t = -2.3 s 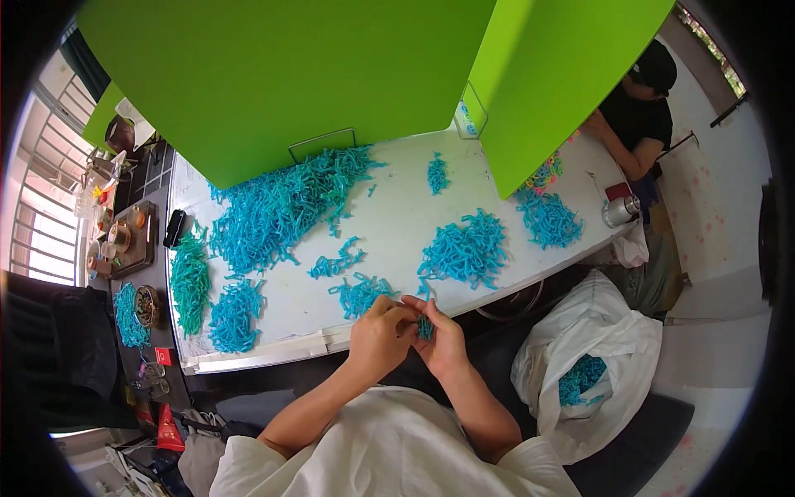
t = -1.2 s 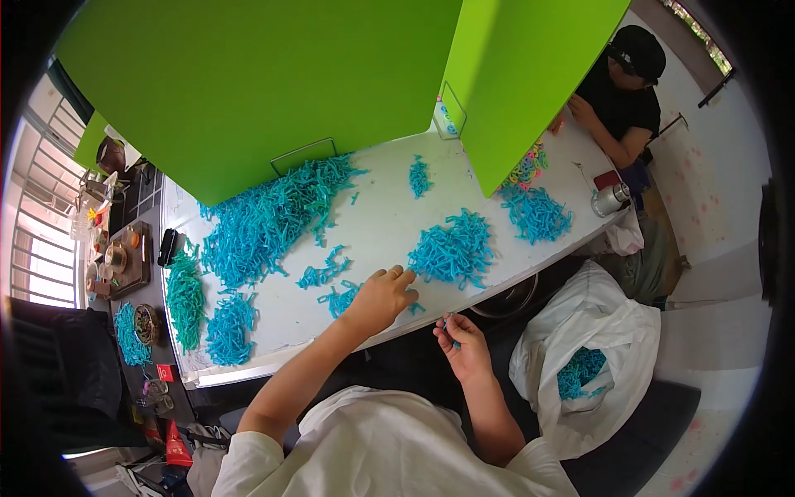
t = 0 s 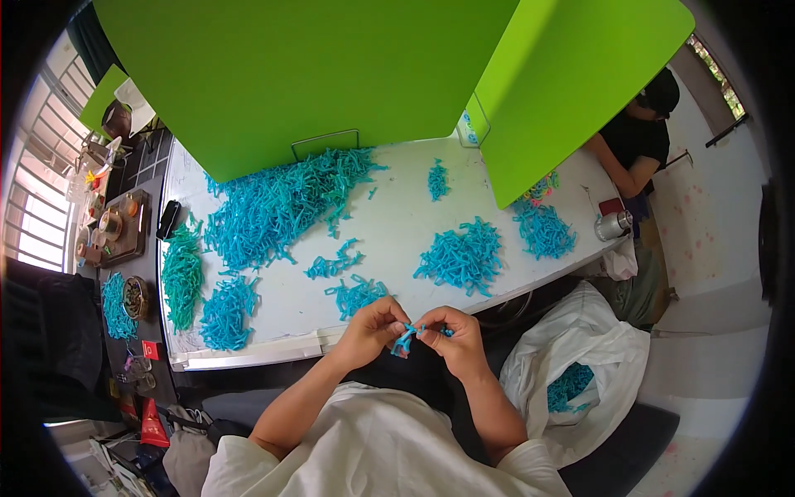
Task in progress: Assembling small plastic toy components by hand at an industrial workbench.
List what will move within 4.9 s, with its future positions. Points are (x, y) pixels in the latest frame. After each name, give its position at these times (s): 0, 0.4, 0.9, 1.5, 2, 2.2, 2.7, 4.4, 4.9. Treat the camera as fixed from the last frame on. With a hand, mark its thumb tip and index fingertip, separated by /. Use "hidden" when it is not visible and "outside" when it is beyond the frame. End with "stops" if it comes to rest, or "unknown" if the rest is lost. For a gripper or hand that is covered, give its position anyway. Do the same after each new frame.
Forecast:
handful of small blue plastic pieces: (447, 332) (441, 334) (430, 335) (425, 328) hidden hidden hidden (424, 325) (420, 331)
left hand: (404, 326)/(405, 325) (404, 336)/(403, 338) (364, 308)/(367, 306) (414, 332)/(412, 328) (415, 326)/(412, 322) (418, 282)/(413, 277) (407, 283)/(403, 275) (371, 299)/(375, 292) (410, 329)/(413, 324)
right hand: (418, 333)/(418, 326) (418, 340)/(416, 334) (431, 307)/(413, 312) (442, 301)/(413, 302) (424, 316)/(422, 315) (447, 310)/(445, 309) (449, 311)/(450, 308) (447, 296)/(414, 301) (437, 301)/(405, 305)

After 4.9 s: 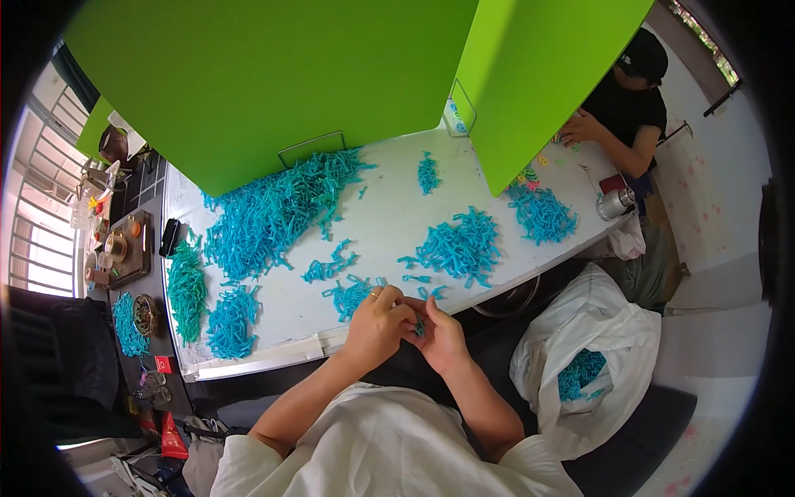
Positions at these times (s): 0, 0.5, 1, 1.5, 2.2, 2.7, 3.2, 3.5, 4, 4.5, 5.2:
handful of small blue plastic pieces: (420, 327) (429, 324) (438, 321) (448, 318) (447, 323) (446, 321) (431, 331) (431, 324) hidden hidden (466, 320)
blue plastic toy part: (416, 278) (416, 278) (415, 279) (413, 310) (407, 341) (408, 338) (401, 350) hidden hidden hidden hidden
blue plastic toy part: (432, 292) (432, 292) (432, 292) (432, 292) (432, 292) (432, 292) (432, 292) (432, 292) (432, 292) (432, 292) (430, 322)
left hand: (409, 326)/(411, 320) (414, 315)/(415, 310) (406, 287)/(405, 277) (398, 319)/(399, 313) (411, 323)/(407, 321) (412, 322)/(406, 321) (393, 335)/(391, 335) (365, 296)/(366, 288) (425, 326)/(426, 318) (428, 336)/(431, 328) (412, 319)/(416, 310)
right hand: (435, 296)/(404, 302) (430, 308)/(426, 304) (446, 310)/(442, 303) (423, 319)/(425, 312) (421, 328)/(425, 322) (422, 330)/(425, 324) (411, 332)/(410, 329) (448, 294)/(417, 305) (450, 293)/(405, 302) (444, 318)/(435, 323) (444, 316)/(444, 310)

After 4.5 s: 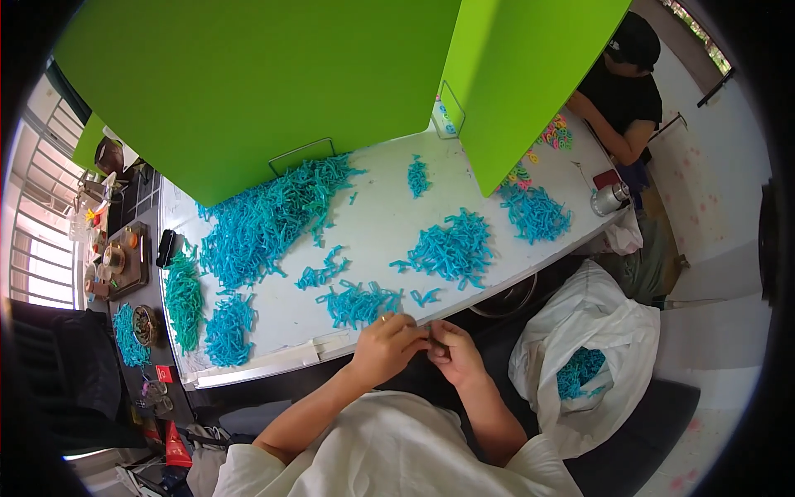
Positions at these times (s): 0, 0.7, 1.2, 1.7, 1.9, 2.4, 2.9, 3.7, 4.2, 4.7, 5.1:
handful of small blue plastic pieces: hidden (458, 322) (441, 329) (436, 333) (430, 337) (429, 326) hidden hidden (456, 317) (444, 324) (443, 327)
blue plastic toy part: (425, 297) (422, 325) (407, 339) (403, 356) (400, 355) hidden hidden hidden hidden hidden hidden
blue plastic toy part: hidden hidden hidden hidden hidden hidden hidden hidden (402, 304) (411, 331) (403, 342)
left hand: (421, 340)/(423, 332) (403, 323)/(408, 315) (400, 327)/(397, 323) (405, 340)/(401, 341) (401, 344)/(398, 344) (384, 310)/(385, 307) (406, 331)/(401, 328) (408, 266)/(416, 262) (396, 294)/(389, 289) (403, 322)/(400, 318) (405, 327)/(404, 326)
right hand: (437, 321)/(428, 326) (436, 319)/(436, 313) (417, 333)/(418, 326) (415, 347)/(412, 339) (408, 346)/(410, 340) (447, 295)/(416, 301) (422, 313)/(410, 315) (433, 322)/(429, 318) (431, 316)/(432, 311) (418, 327)/(421, 323) (417, 331)/(418, 322)

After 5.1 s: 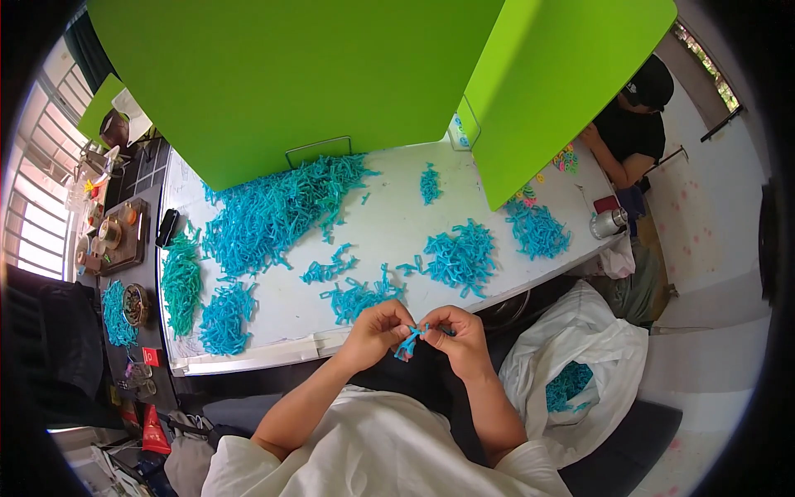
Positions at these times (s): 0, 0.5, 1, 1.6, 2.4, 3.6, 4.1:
handful of small blue plastic pieces: (448, 331) (445, 335) (430, 330) hidden hidden hidden hidden
blue plastic toy part: hidden hidden hidden hidden hidden (405, 345) (396, 359)
left hand: (410, 328)/(410, 327) (409, 339)/(407, 341) (364, 306)/(367, 303) (411, 333)/(421, 328) (408, 260)/(419, 257) (403, 332)/(404, 330) (396, 349)/(396, 348)
right hand: (423, 333)/(424, 324) (421, 345)/(420, 338) (437, 303)/(409, 310) (449, 299)/(405, 307) (431, 329)/(433, 325) (415, 338)/(413, 329) (406, 355)/(408, 350)

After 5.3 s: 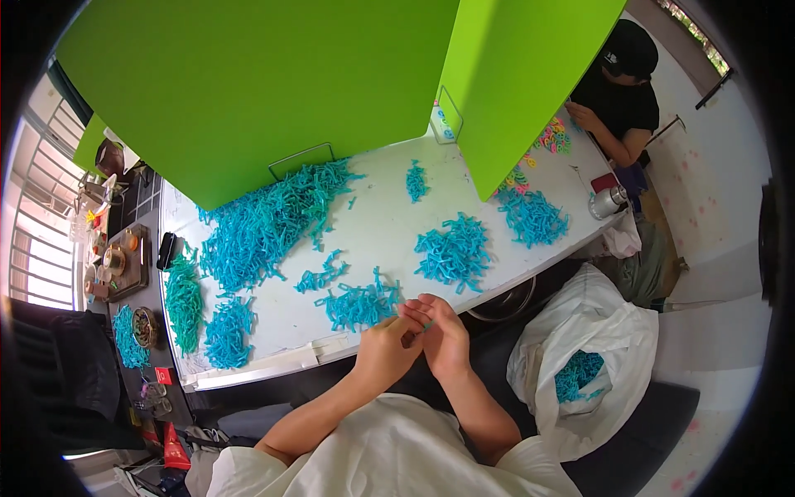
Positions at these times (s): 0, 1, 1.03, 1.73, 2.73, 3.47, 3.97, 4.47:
blue plastic toy part: hidden (420, 272) (415, 277) (403, 348) (397, 362) hidden hidden hidden
left hand: (420, 336)/(414, 333) (420, 280)/(413, 274) (415, 285)/(409, 279) (394, 335)/(393, 334) (398, 348)/(397, 349) (343, 339)/(327, 315) (360, 334)/(348, 291) (350, 327)/(351, 288)
right hand: (442, 301)/(422, 299) (461, 319)/(460, 315) (459, 319)/(459, 315) (411, 343)/(410, 335) (407, 353)/(408, 346) (382, 323)/(385, 310) (374, 333)/(366, 280) (369, 329)/(359, 298)

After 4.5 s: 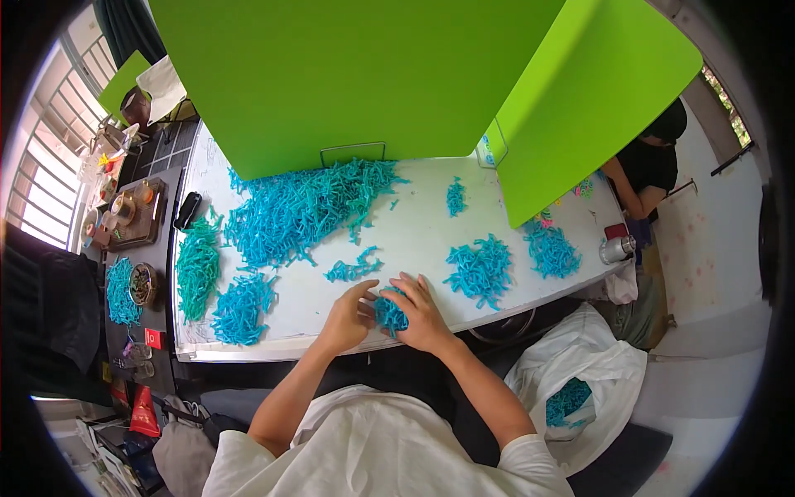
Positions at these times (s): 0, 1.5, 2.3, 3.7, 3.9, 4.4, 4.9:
pile of blue plastic toy parts: (390, 311) (580, 257) hidden hidden hidden hidden hidden
small cluster of blue plastic parts: (354, 267) (354, 267) (354, 267) (354, 267) (352, 271) (335, 277) (315, 280)
left hand: (370, 324)/(378, 286) (343, 326)/(349, 328) (342, 333)/(348, 329) (349, 337)/(350, 334) (350, 337)/(351, 335) (346, 341)/(349, 337) (311, 339)/(315, 334)
right hand: (387, 328)/(387, 297) (574, 251)/(577, 246) (552, 249)/(571, 240) (386, 253)/(383, 240) (367, 267)/(371, 243) (337, 289)/(340, 262) (312, 301)/(316, 269)

